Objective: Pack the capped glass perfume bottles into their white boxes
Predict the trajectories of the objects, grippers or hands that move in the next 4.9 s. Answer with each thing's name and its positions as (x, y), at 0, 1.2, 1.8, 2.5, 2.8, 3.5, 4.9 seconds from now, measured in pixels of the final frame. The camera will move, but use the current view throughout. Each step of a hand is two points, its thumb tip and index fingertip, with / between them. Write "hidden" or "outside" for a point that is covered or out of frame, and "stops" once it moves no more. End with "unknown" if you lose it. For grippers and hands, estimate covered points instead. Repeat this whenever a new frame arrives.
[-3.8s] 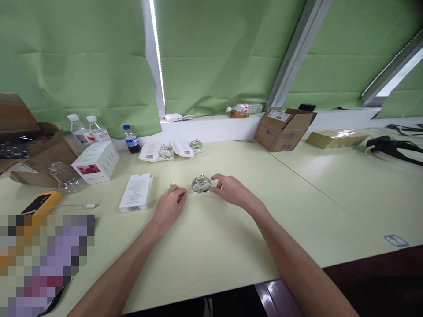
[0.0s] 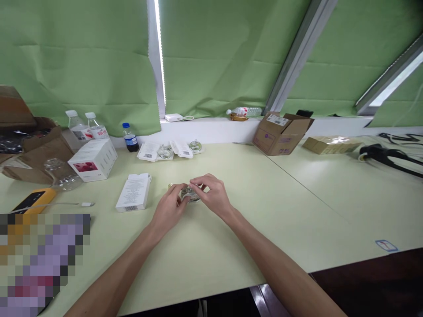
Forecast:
right hand: (193, 185)/(190, 184) (194, 185)/(192, 191) stops

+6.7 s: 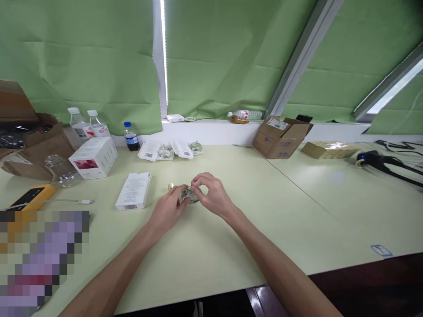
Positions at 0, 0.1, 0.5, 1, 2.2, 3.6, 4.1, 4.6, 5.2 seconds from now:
left hand: (187, 199)/(189, 190) (187, 199)/(189, 190) (188, 199)/(190, 190) (188, 199)/(191, 191) (188, 199)/(190, 191) (172, 192)/(174, 186) (171, 192)/(173, 186) (173, 193)/(173, 185) (173, 185)/(170, 175)
right hand: (195, 187)/(195, 192) (195, 186)/(195, 191) (197, 187)/(194, 191) (196, 187)/(195, 192) (193, 188)/(193, 185) (203, 198)/(196, 187) (194, 192)/(193, 183) (194, 194)/(193, 180) (191, 194)/(189, 185)

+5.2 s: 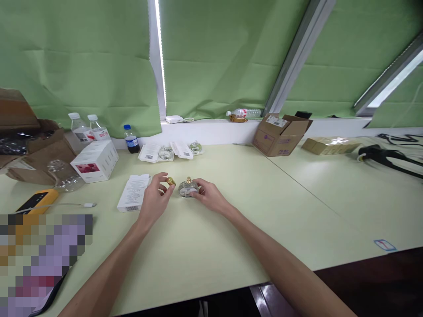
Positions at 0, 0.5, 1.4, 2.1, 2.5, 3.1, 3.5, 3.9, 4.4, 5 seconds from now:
round glass perfume bottle: (188, 188) (183, 194) (183, 195) (181, 195) (182, 195) (184, 193) (198, 182) (203, 178) stops
gold perfume cap: (171, 181) (177, 178) (181, 183) (181, 185) (185, 185) (185, 184) (200, 172) (206, 168) stops
small gold spray nozzle: (189, 180) (182, 186) hidden hidden hidden hidden hidden hidden hidden hidden
white perfume box with printed text: (133, 192) (133, 192) (133, 192) (133, 192) (133, 192) (133, 192) (133, 192) (133, 192) (139, 186) (176, 185)
left hand: (174, 185)/(170, 176) (178, 183)/(176, 173) (181, 189)/(182, 180) (183, 192)/(180, 178) (186, 198)/(189, 190) (185, 197)/(184, 189) (178, 193)/(177, 187) (160, 185)/(154, 178) (150, 190)/(135, 182) (184, 194)/(168, 172)
right hand: (192, 194)/(190, 185) (186, 199)/(183, 192) (186, 200)/(182, 193) (186, 197)/(183, 189) (187, 190)/(181, 185) (187, 195)/(184, 186) (201, 182)/(199, 174) (205, 178)/(208, 167) (211, 172)/(208, 173) (184, 195)/(183, 188)

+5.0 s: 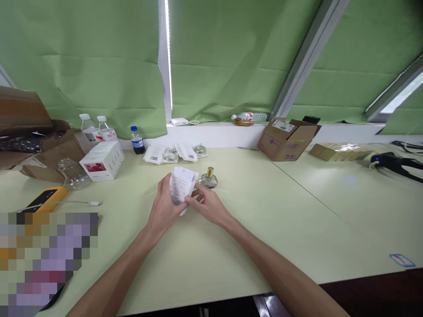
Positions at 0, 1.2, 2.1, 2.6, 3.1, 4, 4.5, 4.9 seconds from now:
left hand: (189, 197)/(172, 174) (182, 193)/(183, 180) (179, 189)/(179, 177) (183, 190)/(180, 176) (182, 191)/(181, 178) (182, 190)/(180, 175) (183, 192)/(171, 169) (185, 199)/(185, 189)
right hand: (188, 198)/(188, 190) (203, 189)/(198, 178) (200, 189)/(196, 181) (203, 185)/(202, 176) (200, 192)/(199, 176) (200, 188)/(200, 173) (213, 179)/(216, 167) (209, 182)/(210, 173)

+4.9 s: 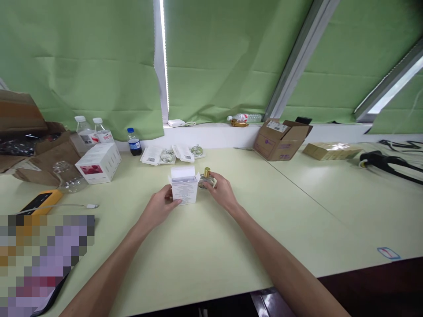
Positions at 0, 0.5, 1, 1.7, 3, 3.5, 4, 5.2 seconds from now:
round glass perfume bottle: (207, 181) (206, 182) (206, 183) (205, 184) (197, 179) (185, 188) (182, 190) (175, 193)
gold perfume cap: (207, 172) (207, 173) (207, 174) (206, 174) (214, 180) (200, 192) (198, 193) (187, 197)
left hand: (182, 199)/(182, 189) (182, 201)/(182, 191) (178, 197)/(178, 189) (177, 198)/(177, 190) (172, 195)/(174, 184) (176, 195)/(175, 184) (177, 196)/(177, 185) (178, 200)/(177, 192)
right hand: (206, 183)/(207, 173) (204, 182)/(205, 177) (206, 183)/(206, 178) (207, 184)/(206, 180) (208, 188)/(209, 177) (199, 197)/(196, 183) (198, 199)/(193, 185) (196, 202)/(188, 191)

